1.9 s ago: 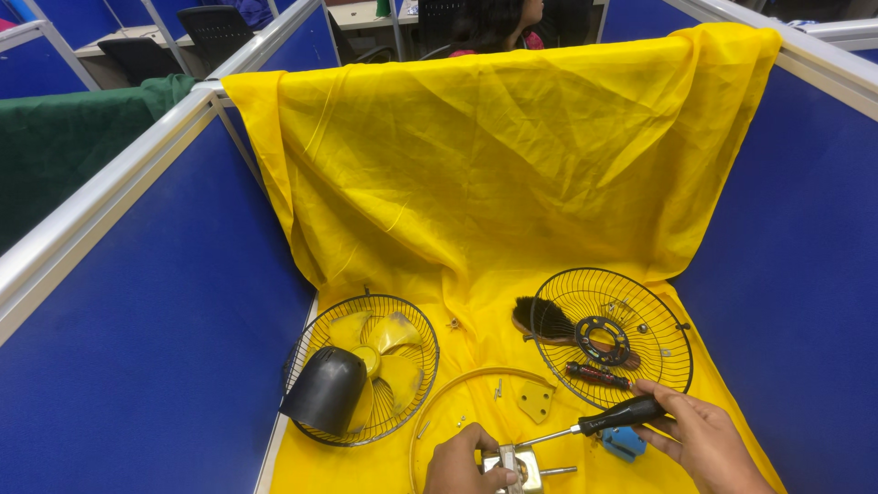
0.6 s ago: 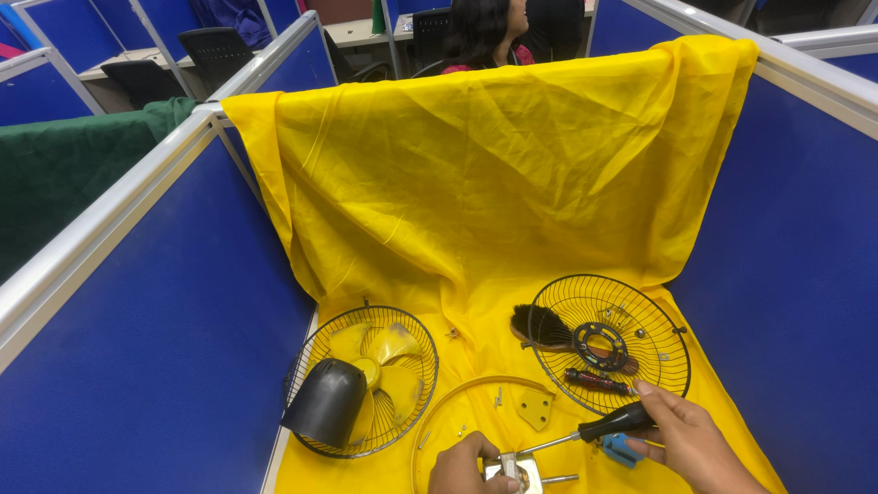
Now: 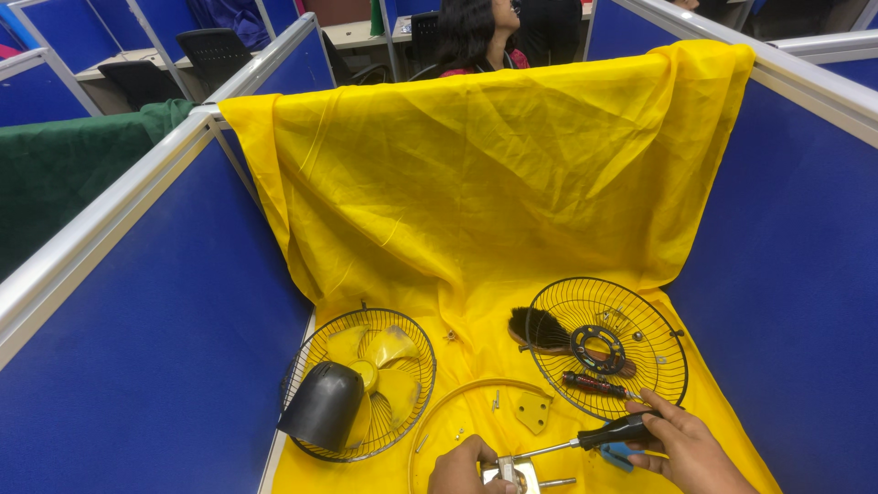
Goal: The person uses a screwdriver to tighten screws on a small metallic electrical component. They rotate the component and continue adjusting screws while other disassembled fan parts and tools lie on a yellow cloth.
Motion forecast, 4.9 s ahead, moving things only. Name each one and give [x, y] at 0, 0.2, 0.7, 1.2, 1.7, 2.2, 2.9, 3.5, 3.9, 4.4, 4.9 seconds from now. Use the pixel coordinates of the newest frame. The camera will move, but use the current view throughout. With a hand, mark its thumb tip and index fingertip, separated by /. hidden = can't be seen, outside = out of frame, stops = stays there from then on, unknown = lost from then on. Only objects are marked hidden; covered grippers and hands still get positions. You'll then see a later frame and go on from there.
right hand: [648, 412]/[642, 398] [641, 405]/[632, 395] [640, 412]/[629, 396] [641, 395]/[624, 386] [637, 399]/[627, 391] [645, 403]/[633, 398] [650, 416]/[641, 388] [649, 411]/[637, 393] [656, 409]/[634, 390] [640, 389]/[630, 379] [632, 388]/[625, 390]

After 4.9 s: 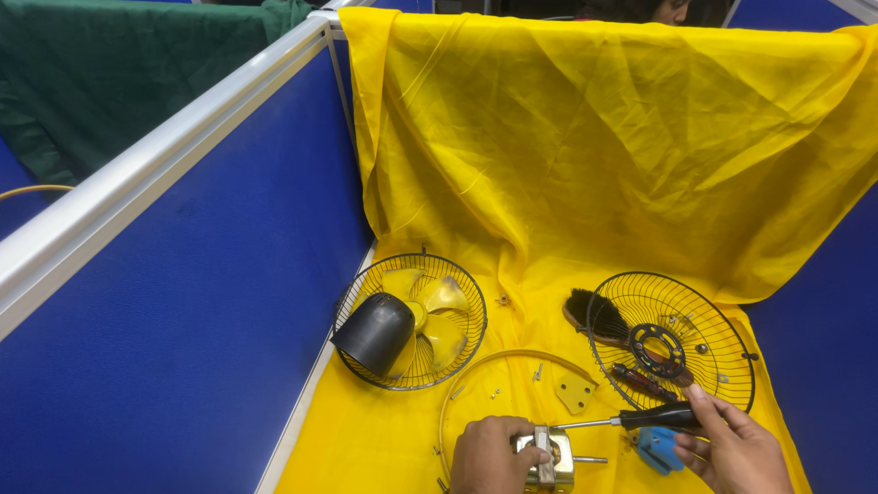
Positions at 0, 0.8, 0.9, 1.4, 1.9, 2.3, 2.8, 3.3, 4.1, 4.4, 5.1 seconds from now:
black-handled screwdriver: [628, 420] [643, 440] [663, 458] [664, 475] [655, 477] stops
metal fan motor: [543, 457] [544, 455] [542, 458] [547, 458] [547, 458] [547, 458] [547, 458] [554, 459] [550, 439] [553, 464] [545, 473]
long thin bolt: [458, 392] [458, 392] [458, 392] [471, 395] [485, 397] [497, 399] [639, 423] [666, 493] outside outside [598, 457]
left hand: [546, 459]/[532, 433] [543, 448]/[512, 410] [547, 455]/[506, 410] [490, 405]/[476, 395] [470, 407]/[459, 409] [497, 399]/[488, 401] [653, 424]/[641, 425] outside/[553, 413] [549, 469]/[554, 403] outside/[555, 435] [478, 426]/[472, 411]
right hand: [701, 397]/[689, 397] [745, 444]/[707, 448] [775, 477]/[743, 476] outside outside outside [672, 424]/[641, 414] [671, 472]/[665, 484] [651, 491]/[643, 493] [642, 481]/[634, 486] [605, 466]/[595, 462]

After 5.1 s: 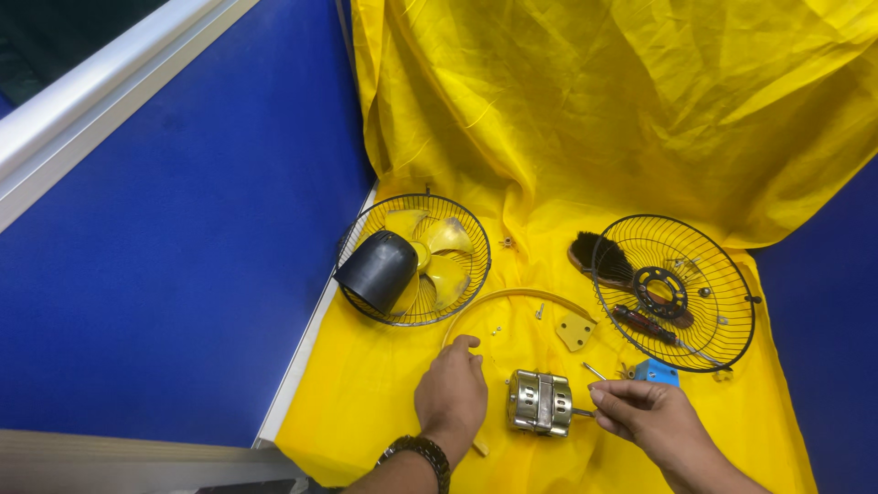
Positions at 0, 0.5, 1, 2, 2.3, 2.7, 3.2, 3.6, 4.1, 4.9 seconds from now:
black-handled screwdriver: [634, 401] [634, 401] [634, 401] [634, 401] [634, 401] [634, 401] [634, 401] [634, 401] [634, 401] [651, 395]
long thin bolt: [594, 390] [622, 421] [620, 414] [561, 383] [559, 379] [556, 377] [553, 376] hidden hidden hidden
small metal nut: [494, 332] [512, 335] [531, 339] hidden hidden hidden hidden hidden hidden hidden
left hand: [478, 359]/[473, 346] [495, 335]/[484, 324] [533, 341]/[524, 347] [537, 376]/[531, 381] [536, 380]/[533, 381] [534, 382]/[530, 380] [541, 379]/[528, 377] [555, 401]/[534, 379] stops
right hand: [601, 397]/[591, 394] [629, 432]/[630, 421] [631, 423]/[634, 418] [571, 388]/[570, 383] [569, 384]/[576, 380] [568, 388]/[563, 376] [563, 398]/[560, 380] [575, 416]/[568, 390] [591, 413]/[583, 391] [683, 425]/[675, 405]

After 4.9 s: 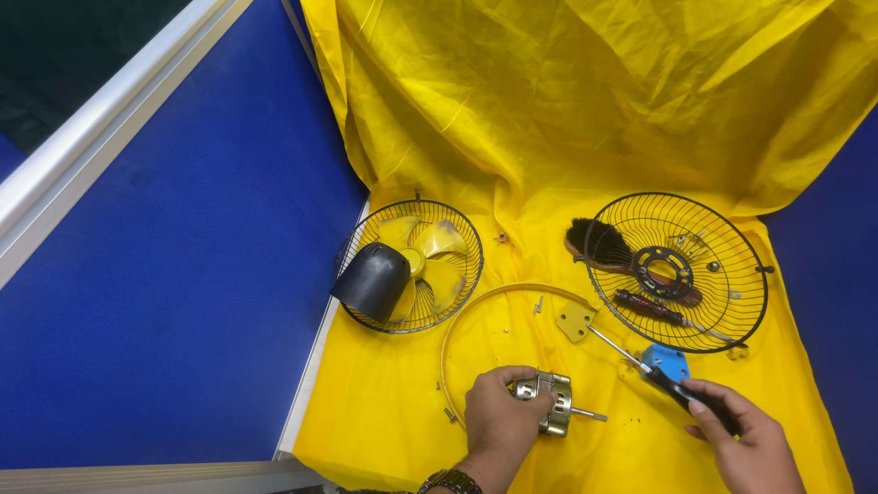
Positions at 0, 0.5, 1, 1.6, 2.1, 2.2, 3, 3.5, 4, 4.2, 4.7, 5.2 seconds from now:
black-handled screwdriver: [656, 377] [655, 408] [650, 403] [648, 404] [651, 401] [650, 396] [651, 397] [648, 396] [651, 396] [652, 397] [644, 390] [655, 380]
right hand: [695, 404]/[686, 384] [701, 419]/[688, 406] [692, 417]/[680, 403] [694, 411]/[693, 400] [714, 406]/[702, 401] [710, 404]/[699, 394] [711, 400]/[699, 397] [709, 395]/[698, 402] [719, 389]/[706, 394] [718, 398]/[706, 388] [722, 384]/[712, 363] [749, 375]/[734, 361]

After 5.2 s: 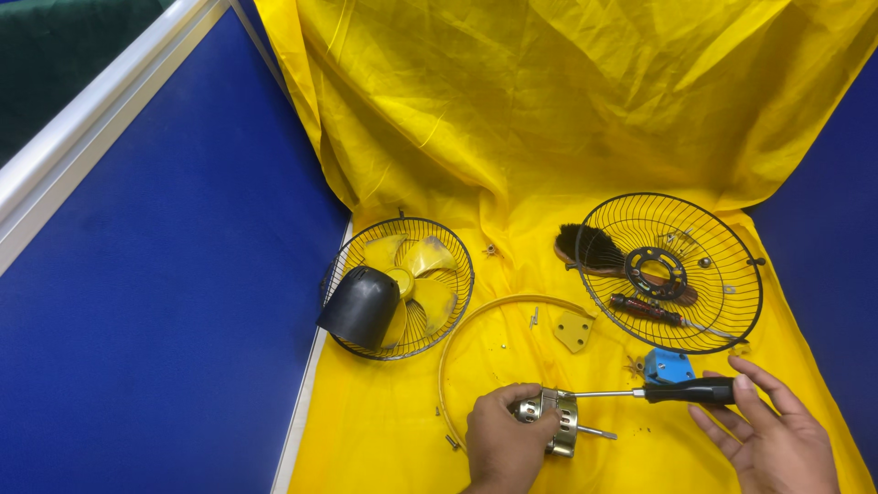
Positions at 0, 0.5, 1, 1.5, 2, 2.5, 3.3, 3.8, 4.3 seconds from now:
right hand: [747, 383]/[730, 369] [740, 393]/[722, 385] [741, 382]/[717, 374] [748, 379]/[722, 370] [759, 386]/[729, 375] [764, 392]/[731, 375] [741, 388]/[726, 374] [733, 381]/[716, 387] [715, 397]/[701, 376]

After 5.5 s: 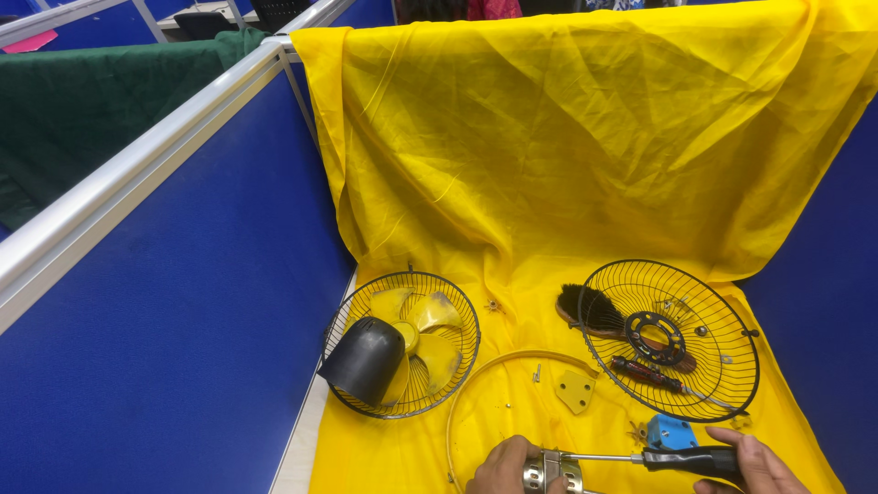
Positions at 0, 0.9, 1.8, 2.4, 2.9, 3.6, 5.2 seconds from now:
right hand: [754, 445]/[721, 441] [740, 453]/[723, 440] [742, 450]/[729, 422] [750, 445]/[726, 431] [750, 441]/[723, 431] [742, 441]/[716, 414] [742, 445]/[721, 433]

